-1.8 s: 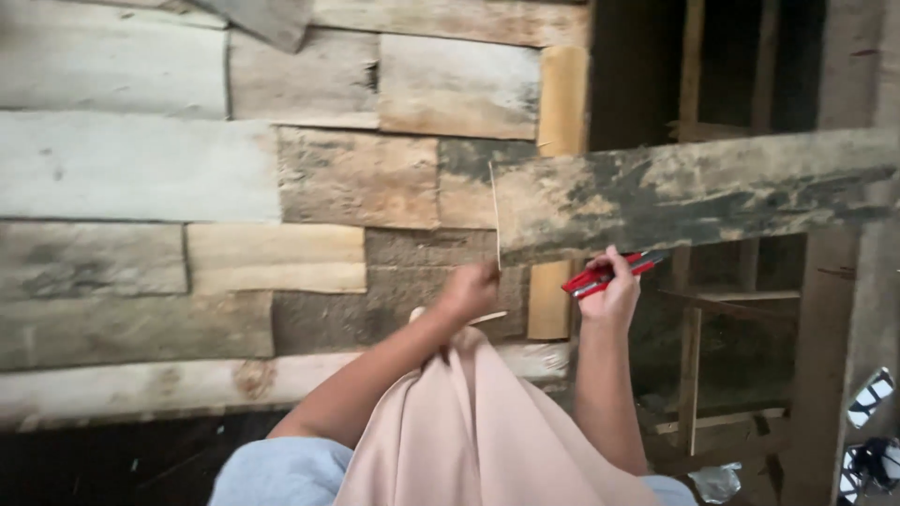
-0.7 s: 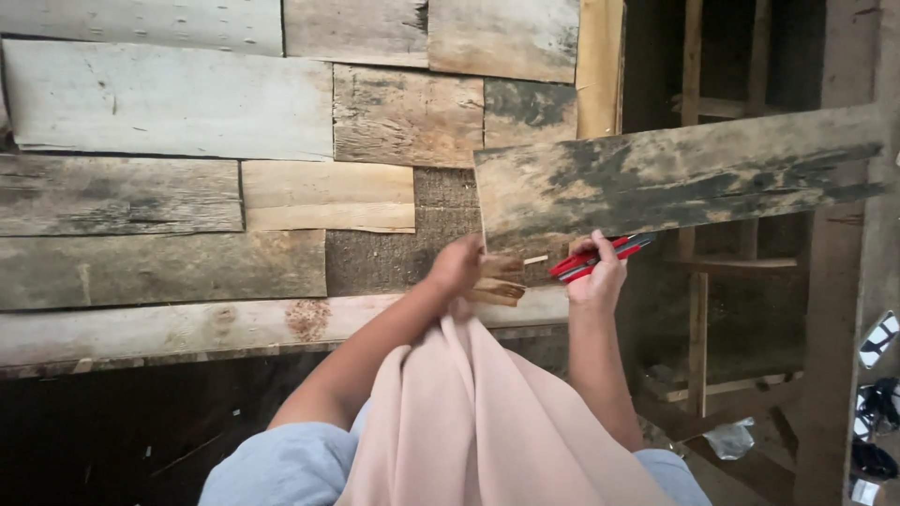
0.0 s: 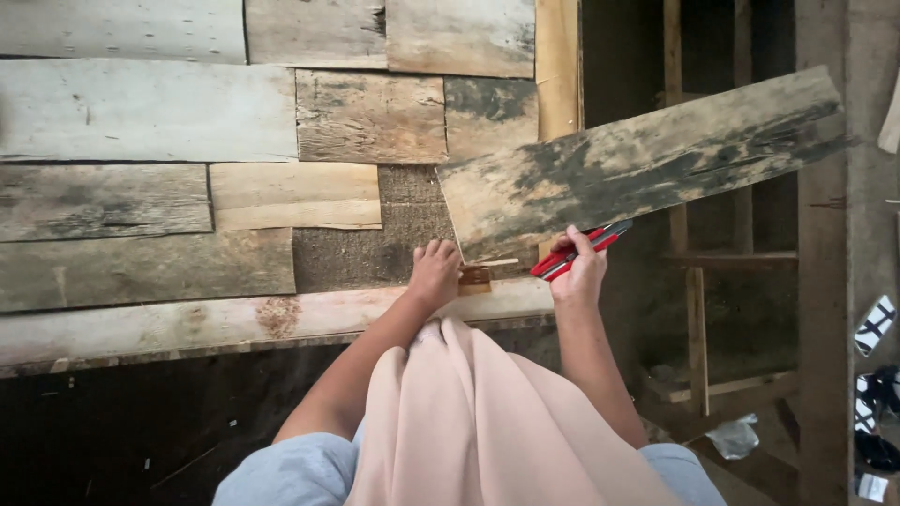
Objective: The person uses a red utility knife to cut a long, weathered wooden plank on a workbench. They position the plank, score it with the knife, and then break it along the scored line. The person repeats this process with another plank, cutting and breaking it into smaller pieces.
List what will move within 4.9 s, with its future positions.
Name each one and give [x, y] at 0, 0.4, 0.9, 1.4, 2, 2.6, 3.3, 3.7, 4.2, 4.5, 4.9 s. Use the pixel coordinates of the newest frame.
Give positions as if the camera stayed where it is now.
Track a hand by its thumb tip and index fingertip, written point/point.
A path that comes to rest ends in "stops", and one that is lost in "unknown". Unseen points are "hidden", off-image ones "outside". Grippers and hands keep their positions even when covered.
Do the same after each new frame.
red utility knife: [578, 252] [575, 260] [582, 269] [581, 263] [565, 260] [572, 264] [527, 272] [501, 269] [496, 263] stops
long weathered dark-stained plank: [641, 169] [629, 180] [638, 185] [634, 180] [614, 181] [622, 187] [612, 202] [586, 207] [577, 197] stops
small tan wood scraps: [472, 277] [462, 278] [457, 273] [452, 272] [448, 275] [470, 303] hidden hidden hidden hidden hidden
left hand: [460, 278]/[457, 266] [464, 289]/[464, 272] [474, 281]/[468, 261] [476, 284]/[466, 269] [439, 290]/[421, 260] [474, 282]/[456, 262] [438, 283]/[442, 283] [416, 273]/[428, 236] [405, 253]/[423, 227] [406, 249]/[422, 224] [405, 249]/[418, 222]
right hand: [572, 228]/[584, 231] [567, 238]/[581, 240] [574, 247]/[584, 250] [575, 242]/[587, 247] [557, 239]/[570, 241] [566, 244]/[575, 250] [524, 246]/[525, 248] [497, 245]/[502, 247] [489, 240]/[498, 243] stops

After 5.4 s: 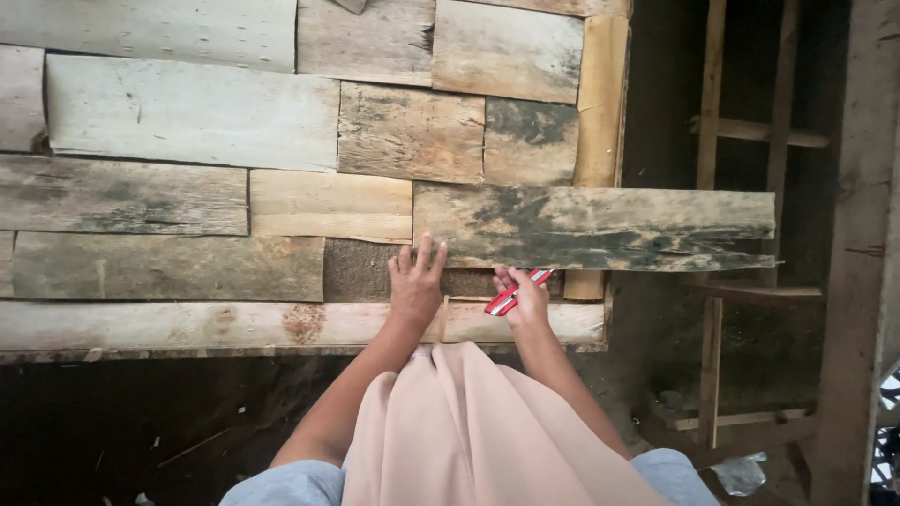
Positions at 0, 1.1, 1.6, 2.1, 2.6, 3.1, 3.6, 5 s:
red utility knife: [517, 291] [517, 293] [519, 305] [571, 209] [574, 202] [573, 201] [570, 204] [576, 239]
left hand: [432, 271]/[444, 247] [430, 264]/[440, 246] [433, 266]/[439, 244] [443, 268]/[440, 262] [446, 258]/[442, 245] [449, 252]/[455, 218] [545, 259]/[544, 200] [548, 266]/[550, 203]
right hand: [511, 268]/[522, 270] [508, 270]/[514, 270] [511, 280]/[516, 288] [562, 218]/[573, 190] [555, 225]/[573, 187] [555, 227]/[572, 188] [556, 225]/[574, 187] [568, 206]/[575, 209]

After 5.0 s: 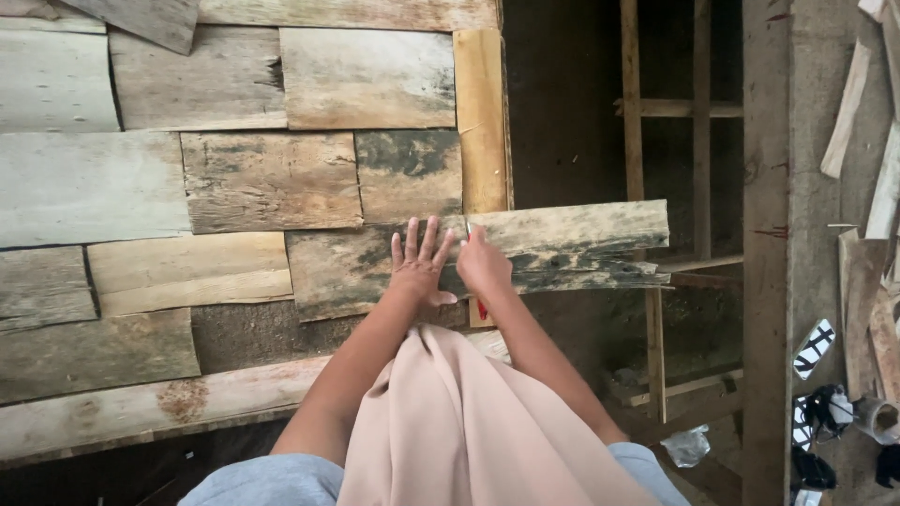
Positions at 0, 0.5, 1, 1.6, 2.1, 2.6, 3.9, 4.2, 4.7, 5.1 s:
red utility knife: [475, 274] [481, 308] [477, 324] [488, 307] [482, 275] [487, 289] [485, 329] [482, 270] [488, 288] [485, 311]
right hand: [461, 243]/[472, 242] [468, 277]/[476, 275] [472, 316]/[477, 314] [480, 281]/[487, 276] [468, 245]/[477, 247] [473, 253]/[477, 253] [475, 312]/[483, 314] [470, 246]/[479, 248] [464, 250]/[472, 250] [469, 277]/[476, 280]

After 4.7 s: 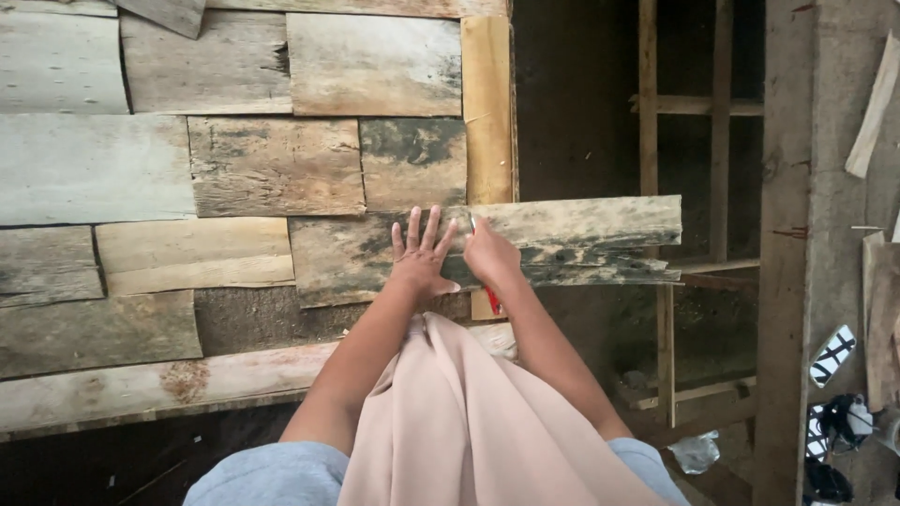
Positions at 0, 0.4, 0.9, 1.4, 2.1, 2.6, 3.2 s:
red utility knife: [487, 274] [483, 298] [474, 305] [516, 324] [539, 290] [532, 294] [485, 208]
long weathered dark-stained plank: [489, 249] [489, 249] [489, 249] [492, 249] [502, 241] [567, 204] [504, 108]
left hand: [457, 289]/[454, 225] [456, 286]/[451, 223] [459, 287]/[454, 221] [462, 288]/[458, 222] [461, 272]/[456, 220] [459, 275]/[456, 224] [448, 274]/[454, 219]
right hand: [463, 234]/[472, 235] [468, 263]/[475, 266] [465, 300]/[477, 304] [515, 290]/[526, 300] [551, 255]/[549, 272] [525, 251]/[548, 264] [487, 162]/[493, 177]

